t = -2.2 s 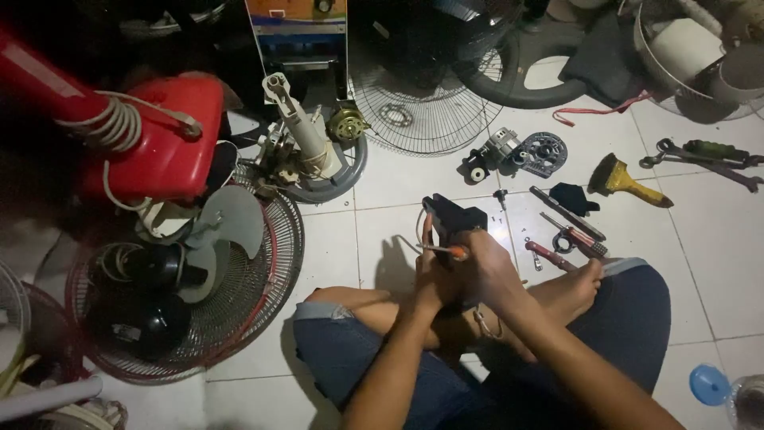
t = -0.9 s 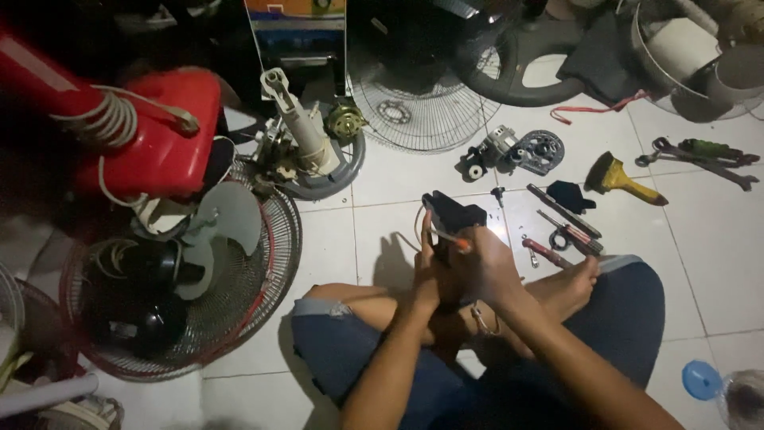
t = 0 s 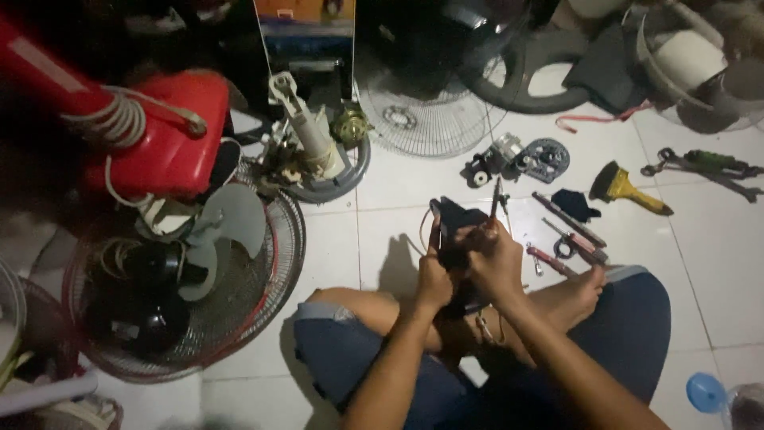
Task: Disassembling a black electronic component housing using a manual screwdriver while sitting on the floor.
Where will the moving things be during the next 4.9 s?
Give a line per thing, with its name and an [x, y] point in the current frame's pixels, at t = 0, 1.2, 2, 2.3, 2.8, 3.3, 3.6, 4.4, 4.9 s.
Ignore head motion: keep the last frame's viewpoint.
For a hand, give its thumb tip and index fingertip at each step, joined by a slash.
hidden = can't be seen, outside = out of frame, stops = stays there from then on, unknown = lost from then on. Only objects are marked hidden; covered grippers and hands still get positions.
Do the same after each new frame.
black plastic housing: [460, 245] [457, 248] [460, 253] [460, 256] [462, 264] [454, 259] stops
orange screwdriver with clear handle: [491, 225] [485, 225] [502, 212] [507, 212] [510, 206] [490, 190] [511, 211] [497, 278] [491, 274]
left hand: [466, 256]/[437, 219] [443, 255]/[440, 236] [461, 259]/[442, 226] [441, 276]/[441, 279] [459, 255]/[451, 217] [437, 233]/[444, 205] [428, 234]/[426, 206] [431, 239]/[437, 211] [429, 236]/[435, 209]
right hand: [466, 250]/[471, 224] [456, 241]/[474, 237] [456, 247]/[479, 243] [450, 250]/[493, 229] [442, 242]/[485, 208] [439, 235]/[474, 201] [477, 245]/[505, 210] [522, 316]/[515, 281] [511, 304]/[497, 276]

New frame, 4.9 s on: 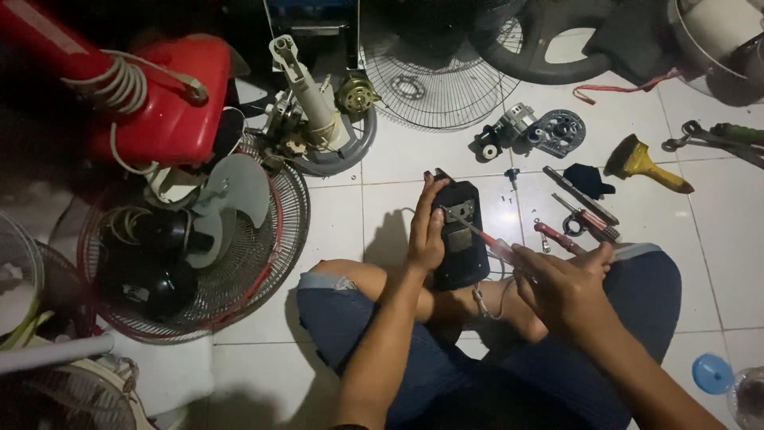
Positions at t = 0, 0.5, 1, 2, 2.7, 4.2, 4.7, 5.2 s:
orange screwdriver with clear handle: [499, 247] [501, 247] [501, 247] [506, 241] [516, 233] [518, 247] stops
left hand: [437, 208]/[444, 180] [437, 207]/[443, 179] [440, 210]/[444, 183] [448, 215]/[450, 186] [457, 211]/[459, 190] [461, 219]/[461, 195] stops
right hand: [518, 278]/[505, 249] [517, 277]/[516, 252] [521, 277]/[521, 248] [530, 290]/[531, 235] [557, 267]/[562, 228] [551, 281]/[555, 246] [537, 283]/[544, 251] [545, 267]/[551, 236]

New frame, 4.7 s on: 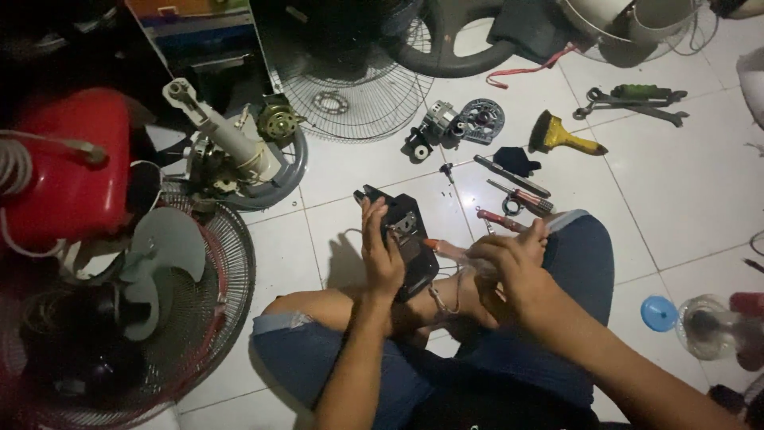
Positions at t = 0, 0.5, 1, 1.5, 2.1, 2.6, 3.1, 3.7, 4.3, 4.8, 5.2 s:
right hand: [471, 281]/[470, 249] [473, 265]/[473, 233] [474, 285]/[481, 256] [478, 277]/[495, 230] [485, 271]/[486, 240] [495, 285]/[488, 237] [483, 270]/[486, 238] [496, 298]/[484, 233] [489, 304]/[470, 259] [479, 302]/[477, 260] [469, 274]/[466, 257]

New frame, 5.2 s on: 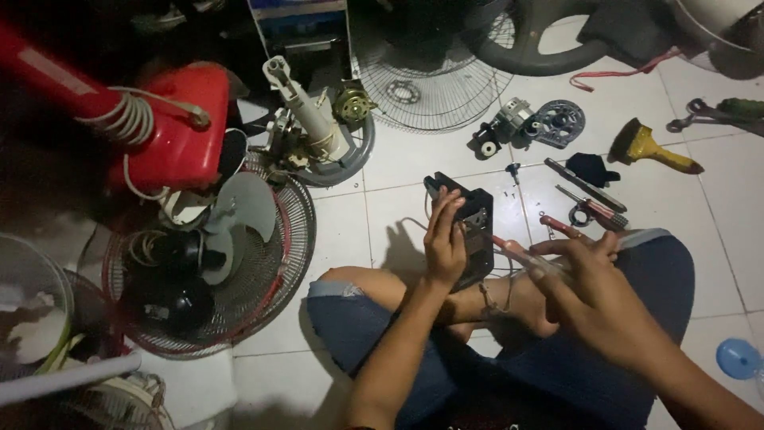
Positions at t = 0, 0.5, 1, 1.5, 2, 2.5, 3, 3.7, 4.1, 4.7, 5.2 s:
orange screwdriver with clear handle: [511, 248] [737, 194] [587, 184] [514, 216] [518, 225] stops
left hand: [458, 222]/[464, 199] [449, 216]/[444, 190] [438, 218]/[426, 190] [444, 232]/[432, 189] [446, 225]/[434, 188] [445, 221]/[429, 187] [452, 221]/[436, 183] [456, 227]/[432, 191] [459, 226]/[450, 209] [463, 224]/[459, 222] [469, 222]/[465, 226]
right hand: [541, 270]/[539, 255] [671, 247]/[650, 234] [555, 209]/[556, 206] [535, 245]/[529, 241] [533, 240]/[531, 231] [506, 211]/[508, 200] [513, 206]/[511, 200] [508, 212]/[510, 213] [512, 215]/[512, 214] [519, 208]/[519, 199] [531, 231]/[519, 218]

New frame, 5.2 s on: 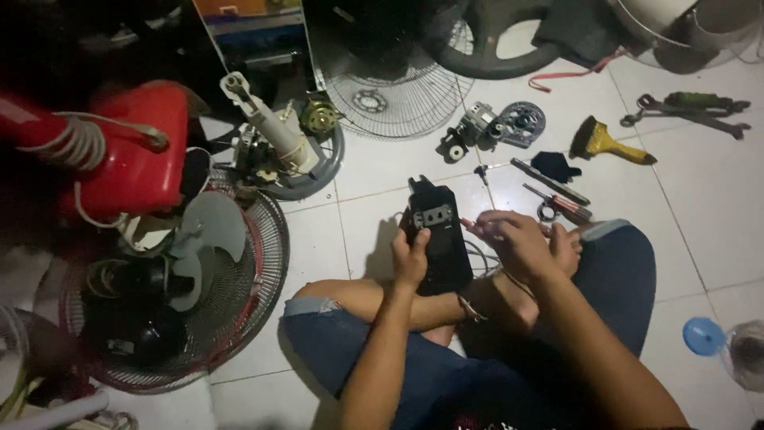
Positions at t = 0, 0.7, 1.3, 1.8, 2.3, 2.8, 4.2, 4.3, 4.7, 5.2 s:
left hand: [431, 224]/[428, 228] [428, 227]/[425, 227] [428, 231]/[427, 226] [433, 228]/[425, 221] [434, 228]/[421, 215] [410, 223]/[422, 223] [432, 227]/[427, 216] stops
right hand: [490, 229]/[478, 216] [474, 229]/[477, 218] [440, 229]/[446, 218] [434, 234]/[434, 223] [436, 236]/[435, 221] [435, 237]/[428, 224] [436, 234]/[436, 222] [436, 230]/[436, 221] [461, 222]/[465, 217] [454, 242]/[445, 208]

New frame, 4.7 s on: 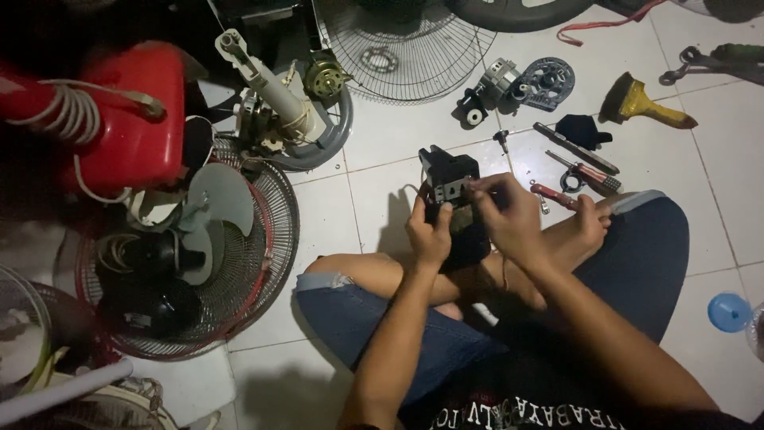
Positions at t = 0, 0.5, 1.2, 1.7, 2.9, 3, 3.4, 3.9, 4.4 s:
left hand: [447, 205]/[433, 188] [446, 203]/[444, 200] [446, 200]/[444, 197] [445, 210]/[449, 200] [449, 202]/[450, 202] [450, 199]/[452, 202] [446, 204]/[451, 196] [446, 206]/[434, 182] [446, 207]/[434, 186]
right hand: [477, 195]/[482, 189] [469, 216]/[460, 179] [464, 209]/[463, 191] [447, 196]/[443, 190] [453, 198]/[455, 190] stops

